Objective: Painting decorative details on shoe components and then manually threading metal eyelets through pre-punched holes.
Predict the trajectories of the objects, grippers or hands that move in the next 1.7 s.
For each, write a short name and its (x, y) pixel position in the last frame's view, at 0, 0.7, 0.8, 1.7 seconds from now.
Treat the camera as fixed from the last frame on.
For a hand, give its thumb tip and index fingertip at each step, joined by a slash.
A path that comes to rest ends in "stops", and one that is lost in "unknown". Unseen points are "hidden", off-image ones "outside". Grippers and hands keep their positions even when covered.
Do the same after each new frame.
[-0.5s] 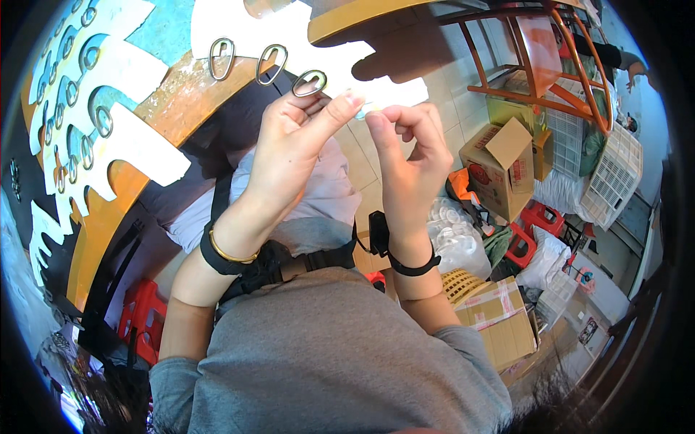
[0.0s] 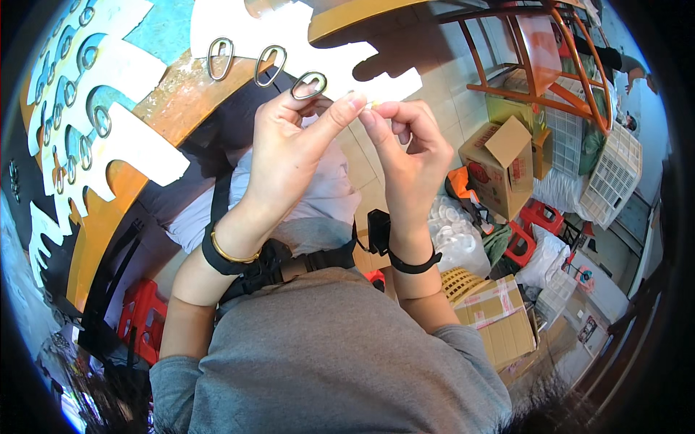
left hand: (355, 101)/(357, 102) (358, 97)/(366, 95) stops
right hand: (363, 117)/(375, 118) (362, 119)/(373, 123) (362, 119)/(375, 119) (374, 108)/(430, 71)

